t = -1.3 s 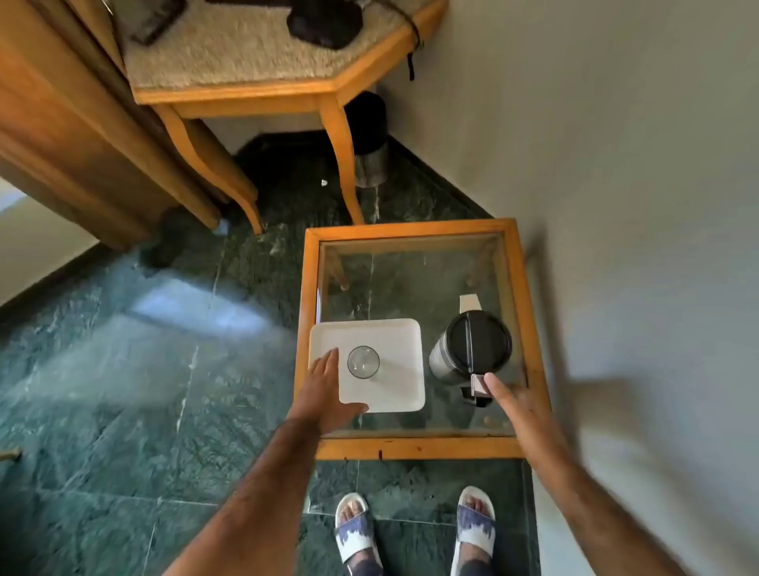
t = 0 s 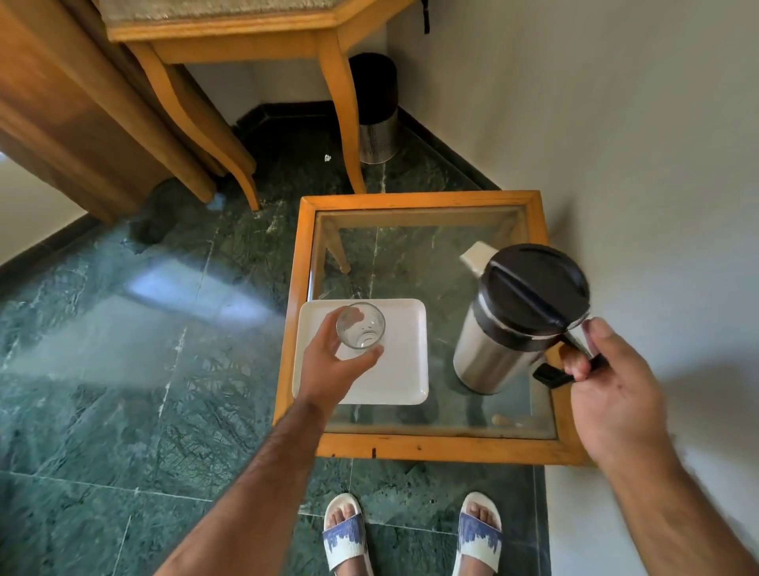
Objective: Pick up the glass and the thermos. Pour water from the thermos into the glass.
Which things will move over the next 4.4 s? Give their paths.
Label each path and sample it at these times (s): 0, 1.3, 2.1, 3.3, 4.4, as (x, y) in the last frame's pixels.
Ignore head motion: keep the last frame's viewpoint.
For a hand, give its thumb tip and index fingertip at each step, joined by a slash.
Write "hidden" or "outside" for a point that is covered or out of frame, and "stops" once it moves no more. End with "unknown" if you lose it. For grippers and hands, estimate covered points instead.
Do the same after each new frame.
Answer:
clear drinking glass: (359, 328) (299, 236) (249, 243) (291, 263) (270, 266)
left hand: (379, 352)/(361, 316) (362, 280)/(306, 177) (365, 310)/(213, 82) (368, 339)/(250, 174) (362, 345)/(218, 150)

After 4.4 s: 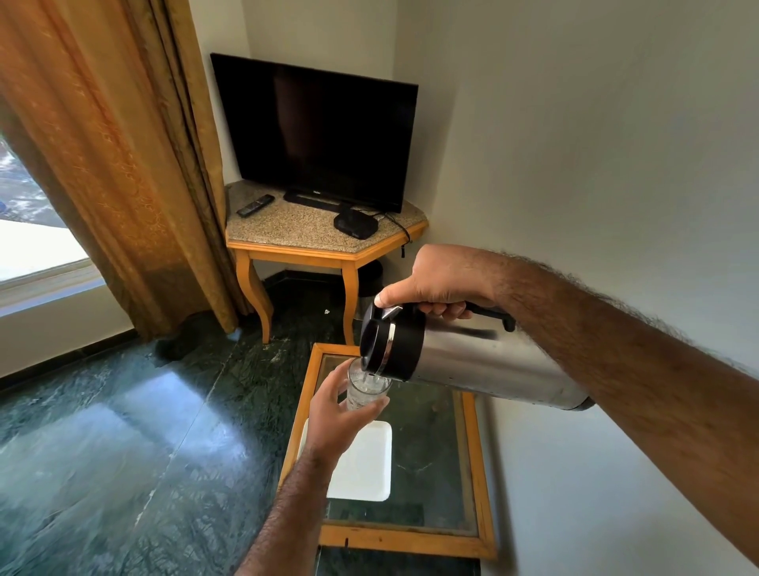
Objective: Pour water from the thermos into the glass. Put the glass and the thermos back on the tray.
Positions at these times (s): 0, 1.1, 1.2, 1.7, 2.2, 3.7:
clear drinking glass: (366, 385) (367, 380) (367, 380) (363, 384) (354, 412) (346, 449)
steel thermos with black lid: (472, 356) (470, 358) (463, 361) (448, 380) (451, 394) (429, 426)
left hand: (385, 403)/(364, 363) (388, 396)/(362, 362) (389, 397)/(361, 362) (386, 402)/(359, 372) (371, 427)/(352, 402) (356, 462)/(343, 439)
right hand: (376, 300)/(425, 306) (395, 292)/(449, 308) (404, 294)/(454, 312) (494, 307)/(494, 363) (487, 414)/(483, 423) (451, 447)/(443, 450)

